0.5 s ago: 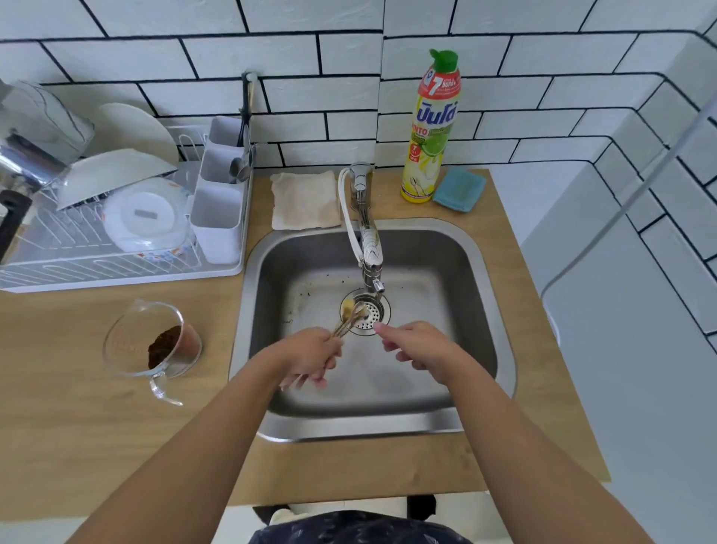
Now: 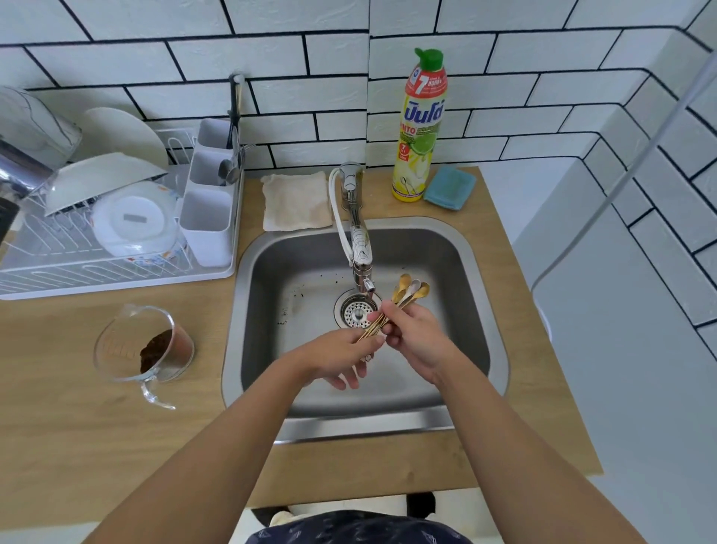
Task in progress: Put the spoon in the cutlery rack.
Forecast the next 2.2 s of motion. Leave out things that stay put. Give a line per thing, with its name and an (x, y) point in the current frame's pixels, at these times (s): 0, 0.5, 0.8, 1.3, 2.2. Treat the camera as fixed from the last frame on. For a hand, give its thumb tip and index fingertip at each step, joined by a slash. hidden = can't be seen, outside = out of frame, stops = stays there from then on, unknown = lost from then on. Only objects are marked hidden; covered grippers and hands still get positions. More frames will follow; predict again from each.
bunch of gold and silver spoons: (390, 312) (415, 300) (407, 310) (403, 322) (224, 189)
left hand: (383, 336)/(372, 358) (302, 295)/(349, 322) (298, 294)/(342, 309) (317, 293)/(350, 302) (144, 164)/(172, 171)
right hand: (381, 303)/(372, 315) (412, 285)/(396, 301) (394, 299)/(375, 312) (387, 312)/(366, 329) (209, 193)/(208, 208)

